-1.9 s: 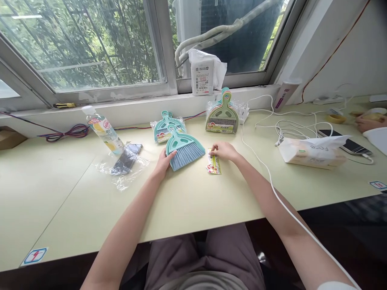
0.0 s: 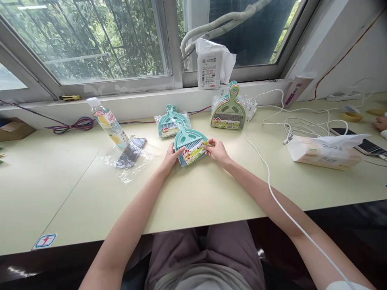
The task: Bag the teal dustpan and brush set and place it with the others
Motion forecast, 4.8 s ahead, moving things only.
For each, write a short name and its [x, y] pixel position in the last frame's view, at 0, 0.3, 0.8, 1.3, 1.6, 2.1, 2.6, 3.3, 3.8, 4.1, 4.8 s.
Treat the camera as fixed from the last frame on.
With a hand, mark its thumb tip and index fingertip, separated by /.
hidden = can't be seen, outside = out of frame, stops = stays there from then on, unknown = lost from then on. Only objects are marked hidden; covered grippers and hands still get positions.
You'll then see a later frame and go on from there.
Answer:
left hand: [185, 147]/[182, 141] [188, 151]/[183, 142] [185, 150]/[178, 140] [185, 149]/[178, 139] [185, 149]/[178, 139] [184, 149]/[178, 139] [184, 148]/[177, 137] [185, 151]/[179, 137] [186, 151]/[180, 138] [184, 151]/[180, 139] [158, 146]/[149, 135]
right hand: [201, 146]/[208, 145] [199, 146]/[206, 146] [206, 142]/[214, 139] [199, 147]/[200, 143] [198, 145]/[199, 142] [198, 149]/[200, 144] [198, 147]/[199, 143] [198, 147]/[201, 144] [196, 148]/[196, 146] [196, 149]/[196, 146] [199, 148]/[200, 145]

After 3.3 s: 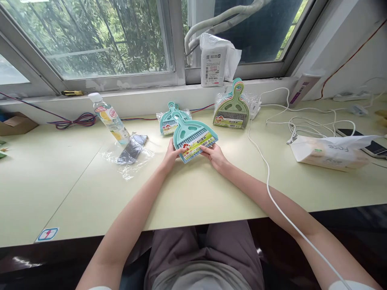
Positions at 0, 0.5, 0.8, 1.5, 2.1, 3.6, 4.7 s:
teal dustpan and brush set: [193, 139] [194, 138] [194, 138] [196, 138] [196, 138] [191, 149] [190, 150]
colorful paper label card: [197, 145] [197, 144] [197, 144] [199, 143] [199, 144] [196, 152] [194, 154]
clear plastic bag: [129, 157] [129, 157] [129, 157] [128, 157] [144, 152] [155, 142] [165, 143]
left hand: [187, 149]/[180, 135] [187, 149]/[182, 136] [185, 149]/[181, 136] [159, 143]/[150, 132] [161, 147]/[151, 131] [153, 146]/[161, 137] [180, 145]/[187, 139]
right hand: [200, 146]/[203, 143] [198, 146]/[198, 144] [198, 147]/[198, 144] [200, 146]/[201, 143] [200, 146]/[201, 143] [198, 154]/[197, 149] [193, 155]/[194, 150]

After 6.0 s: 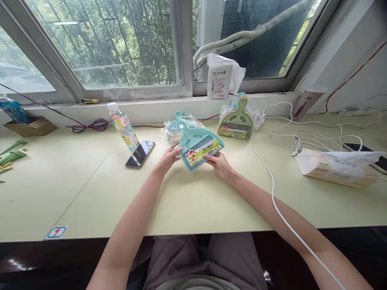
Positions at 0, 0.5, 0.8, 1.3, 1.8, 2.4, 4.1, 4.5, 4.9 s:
teal dustpan and brush set: [198, 146] [197, 149] [194, 153] [197, 149] [197, 150] [198, 149] [202, 147] [203, 146] [200, 153]
clear plastic bag: [180, 134] [173, 132] [172, 132] [171, 133] [176, 136] [184, 137] [188, 137] [187, 137] [182, 147]
left hand: [182, 148]/[183, 141] [171, 146]/[172, 137] [177, 146]/[181, 142] [176, 146]/[183, 145] [179, 150]/[185, 149] [185, 151]/[189, 151] [198, 157]/[169, 141] [195, 157]/[196, 146] [193, 161]/[200, 151]
right hand: [204, 154]/[204, 151] [204, 156]/[204, 152] [202, 159]/[201, 155] [204, 156]/[204, 152] [204, 157]/[203, 152] [203, 156]/[205, 152] [208, 152]/[212, 148] [207, 153]/[211, 149] [203, 157]/[205, 151]

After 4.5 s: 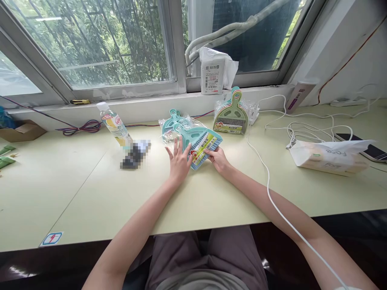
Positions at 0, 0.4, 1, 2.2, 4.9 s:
teal dustpan and brush set: [198, 143] [195, 151] [191, 155] [189, 156] [184, 151]
colorful paper label card: [203, 149] [201, 153] [198, 156] [196, 159] [193, 154]
clear plastic bag: [181, 135] [177, 146] [171, 156] [171, 157] [183, 152]
left hand: [191, 155]/[191, 143] [189, 158]/[195, 148] [193, 158]/[196, 149] [192, 155]/[194, 146] [180, 147]/[192, 145]
right hand: [203, 149]/[206, 146] [199, 154]/[201, 148] [196, 158]/[198, 151] [196, 157]/[197, 151] [197, 154]/[196, 150]

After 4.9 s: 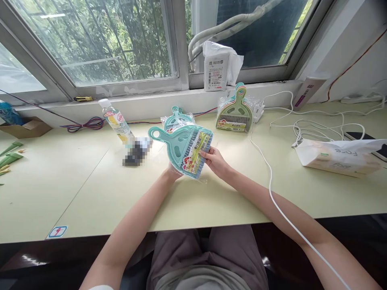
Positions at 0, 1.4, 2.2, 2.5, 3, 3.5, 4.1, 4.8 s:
teal dustpan and brush set: [186, 148] [199, 136] [198, 136] [184, 134] [189, 138] [193, 139] [197, 142] [194, 140]
colorful paper label card: [195, 152] [205, 144] [203, 144] [189, 140] [193, 143] [196, 147] [200, 150] [196, 148]
clear plastic bag: [185, 150] [199, 138] [198, 139] [184, 138] [189, 141] [193, 141] [197, 143] [194, 141]
left hand: [182, 145]/[194, 143] [200, 152]/[195, 142] [195, 152]/[188, 138] [182, 148]/[184, 141] [182, 150]/[184, 144] [185, 153]/[190, 147] [188, 157]/[194, 148] [184, 154]/[191, 147]
right hand: [199, 151]/[198, 147] [208, 143]/[209, 140] [207, 144]/[207, 140] [212, 142]/[208, 139] [212, 142]/[206, 135] [213, 141]/[209, 141] [214, 139]/[212, 141] [210, 145]/[208, 141]

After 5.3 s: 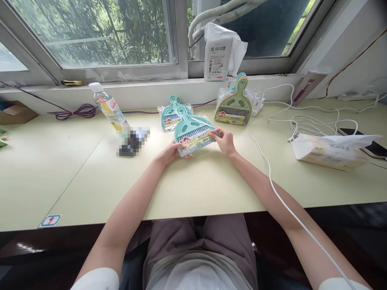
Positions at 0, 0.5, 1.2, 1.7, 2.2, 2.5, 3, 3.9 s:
teal dustpan and brush set: [194, 133] [197, 129] [194, 129] [209, 120] [194, 125] [177, 116] [174, 117] [174, 115]
colorful paper label card: [197, 141] [199, 137] [194, 138] [207, 128] [194, 133] [178, 125] [175, 125] [174, 123]
clear plastic bag: [194, 134] [197, 130] [194, 130] [209, 121] [194, 126] [177, 117] [174, 118] [174, 116]
left hand: [186, 148]/[191, 140] [184, 134]/[189, 132] [183, 138]/[182, 135] [170, 141]/[172, 134] [162, 128]/[165, 123] [157, 120]/[163, 123] [165, 128]/[156, 117] [168, 120]/[164, 115]
right hand: [208, 132]/[210, 134] [211, 133]/[212, 132] [205, 136]/[208, 134] [218, 131]/[221, 130] [206, 132]/[208, 129] [191, 123]/[192, 120] [186, 121]/[192, 112] [187, 119]/[191, 108]

